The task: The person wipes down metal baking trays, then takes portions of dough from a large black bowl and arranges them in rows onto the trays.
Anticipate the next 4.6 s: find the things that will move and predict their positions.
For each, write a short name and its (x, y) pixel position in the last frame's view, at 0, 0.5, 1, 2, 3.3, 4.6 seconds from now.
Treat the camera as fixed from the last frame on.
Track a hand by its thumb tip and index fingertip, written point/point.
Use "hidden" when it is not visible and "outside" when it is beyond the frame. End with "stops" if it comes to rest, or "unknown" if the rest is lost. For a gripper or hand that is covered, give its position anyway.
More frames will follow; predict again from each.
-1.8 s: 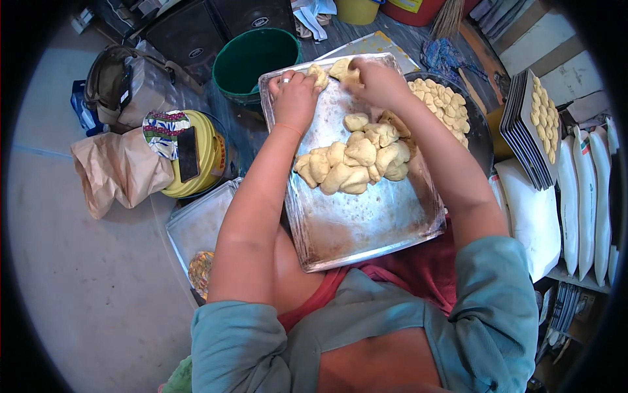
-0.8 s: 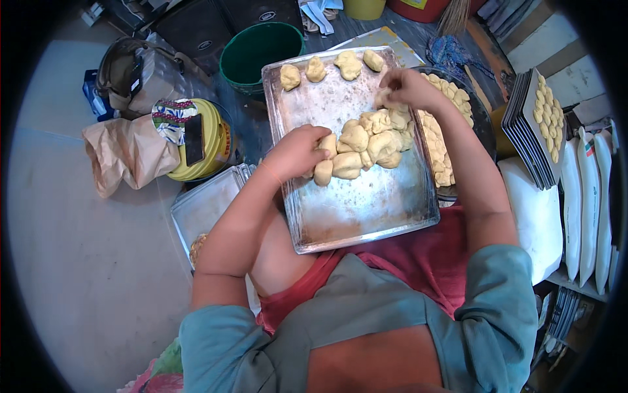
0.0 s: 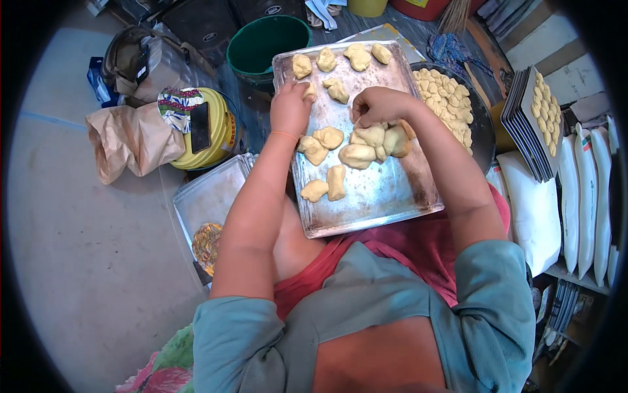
creased dough lump: (329, 137) (329, 137) (329, 137) (332, 150) (318, 124) (318, 124)
plump dough lump: (371, 135) (371, 135) (371, 135) (371, 135) (350, 118) (350, 119)
rough dough lump: hidden hidden hidden hidden (381, 143) (362, 143)
left hand: (314, 98)/(307, 84) (342, 99)/(344, 90) (361, 88)/(361, 77) (333, 154)/(334, 144) (357, 156)/(352, 145) (303, 77)/(294, 58)
right hand: (363, 125)/(358, 118) (371, 84)/(370, 77) (388, 73)/(389, 67) (388, 131)/(386, 115) (381, 137)/(379, 124) (332, 79)/(330, 65)

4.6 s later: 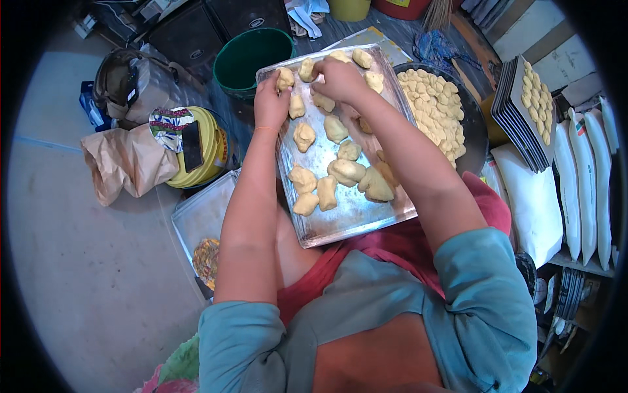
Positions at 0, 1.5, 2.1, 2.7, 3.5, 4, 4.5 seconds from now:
creased dough lump: (304, 136) (304, 136) hidden hidden (310, 130) (309, 130) (313, 126)
left hand: (288, 88)/(277, 70) (315, 90)/(306, 77) (333, 98)/(331, 82) (328, 104)/(331, 94) (312, 138)/(308, 121) (306, 104)/(294, 93) (317, 135)/(313, 117)
right hand: (316, 88)/(313, 74) (359, 71)/(357, 50) (367, 88)/(360, 77) (362, 81)/(360, 75) (366, 121)/(359, 107) (332, 135)/(329, 116) (376, 123)/(375, 104)

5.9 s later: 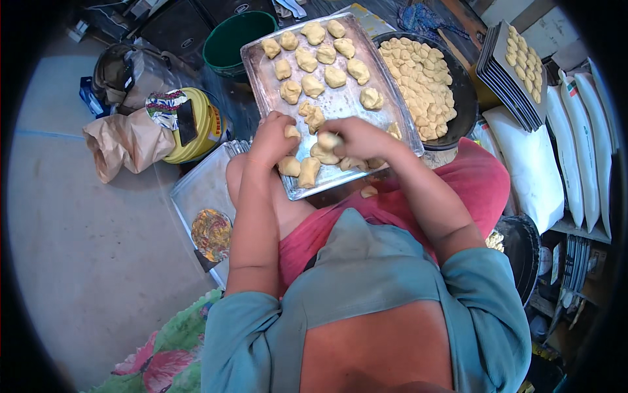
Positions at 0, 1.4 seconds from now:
large oval dough lump: (330, 140) (339, 108)
left hand: (297, 135)/(292, 117) (307, 127)/(303, 119)
right hand: (333, 152)/(325, 131) (353, 130)/(350, 120)

